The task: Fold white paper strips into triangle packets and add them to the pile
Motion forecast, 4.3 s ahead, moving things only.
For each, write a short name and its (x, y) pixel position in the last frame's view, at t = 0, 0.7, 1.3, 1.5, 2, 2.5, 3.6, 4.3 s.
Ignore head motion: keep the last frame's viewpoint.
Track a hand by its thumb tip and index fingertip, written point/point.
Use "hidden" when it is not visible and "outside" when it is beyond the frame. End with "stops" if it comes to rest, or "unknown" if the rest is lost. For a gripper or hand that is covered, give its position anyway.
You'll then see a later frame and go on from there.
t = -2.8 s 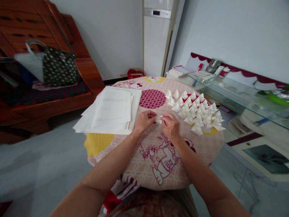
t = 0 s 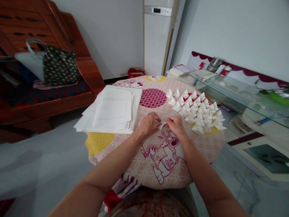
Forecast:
folded white paper triangle: (163, 123) (163, 122) (163, 122) (163, 122) (161, 124) (159, 123) (161, 124) (195, 119)
left hand: (159, 123)/(161, 123) (159, 125)/(162, 123) (159, 125)/(161, 124) (159, 125)/(162, 124) (160, 120)/(161, 118) (156, 115)/(158, 117) (157, 127)/(160, 121) (154, 121)/(157, 117)
right hand: (164, 119)/(166, 125) (166, 124)/(165, 126) (165, 124)/(161, 119) (165, 123)/(161, 119) (166, 123)/(162, 120) (167, 124)/(162, 123) (167, 124)/(161, 123) (193, 121)/(189, 121)

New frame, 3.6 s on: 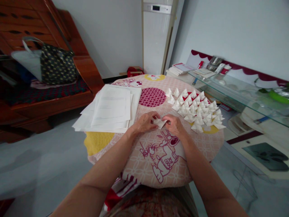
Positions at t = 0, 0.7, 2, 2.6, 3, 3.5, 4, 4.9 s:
folded white paper triangle: (160, 123) (194, 118) (207, 127) (207, 130) stops
left hand: (156, 126)/(159, 120) (153, 120)/(157, 116) (153, 120)/(156, 118) (150, 115)/(151, 116) (130, 114)/(130, 107) (129, 120)/(131, 112) (123, 117)/(126, 111) (127, 119)/(129, 113)
right hand: (167, 124)/(161, 122) (193, 120)/(189, 120) (206, 128)/(203, 125) (161, 119)/(159, 119) stops

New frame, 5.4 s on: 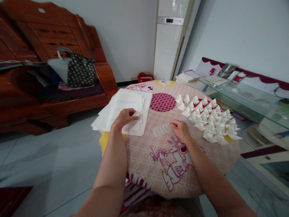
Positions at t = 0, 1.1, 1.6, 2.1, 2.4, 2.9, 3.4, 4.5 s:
white paper sheet with printed text: (126, 108) (127, 107) (127, 108) (127, 108) (127, 108) (141, 110) (158, 118) (167, 121)
left hand: (138, 117)/(135, 117) (136, 111)/(129, 115) (140, 116)/(133, 117) (140, 120)/(136, 119) (139, 118)/(136, 118) (156, 117)/(156, 118) (154, 114)/(155, 114) (144, 116)/(142, 110)
right hand: (172, 125)/(169, 126) (172, 125)/(169, 126) (170, 125)/(167, 125) (156, 132)/(151, 128) (156, 132)/(151, 129) (166, 124)/(165, 113) (175, 123)/(171, 123) (184, 122)/(181, 122)

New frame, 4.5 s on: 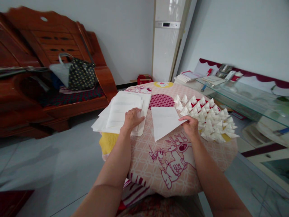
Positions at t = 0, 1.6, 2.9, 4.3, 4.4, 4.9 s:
left hand: (143, 117)/(141, 111) (153, 123)/(154, 121) (151, 121)/(153, 118) (151, 120)/(152, 117) (151, 120)/(152, 117) (150, 119)/(153, 119)
right hand: (182, 122)/(179, 121) (177, 125)/(179, 129) (177, 121)/(174, 123) stops

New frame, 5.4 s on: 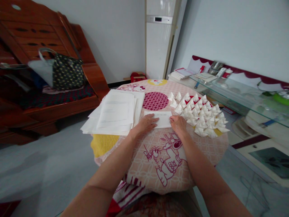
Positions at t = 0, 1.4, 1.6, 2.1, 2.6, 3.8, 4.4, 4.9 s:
white paper sheet with printed text: (159, 119) (161, 120) (161, 120) (160, 119) (158, 120) (161, 116) (159, 117) (155, 115)
left hand: (155, 125)/(159, 121) (156, 127)/(159, 120) (155, 127)/(159, 120) (155, 127)/(158, 119) (142, 129)/(154, 123) (159, 124)/(160, 116) (154, 114)/(155, 106) (150, 107)/(146, 113)
right hand: (171, 119)/(169, 121) (175, 128)/(173, 129) (179, 128)/(175, 129) (165, 126)/(164, 125) (172, 128)/(171, 126) (174, 119)/(174, 120) (171, 118)/(170, 120) (171, 121)/(172, 118)

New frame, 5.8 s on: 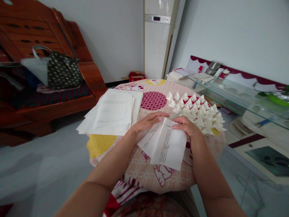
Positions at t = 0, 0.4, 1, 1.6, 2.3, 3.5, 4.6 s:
white paper sheet with printed text: (163, 143) (162, 147) (159, 145) (159, 146) (160, 147) (160, 142) (162, 136)
left hand: (164, 120)/(167, 120) (159, 121)/(154, 124) (155, 123)/(154, 125) (161, 123)/(158, 125) (162, 123)/(159, 125) (157, 122)/(156, 124) (159, 132)/(160, 122)
right hand: (172, 128)/(171, 128) (174, 127)/(174, 128) (163, 125)/(162, 126) (162, 125)/(163, 127) (163, 124)/(164, 127) (171, 127)/(171, 128) (178, 123)/(180, 127)

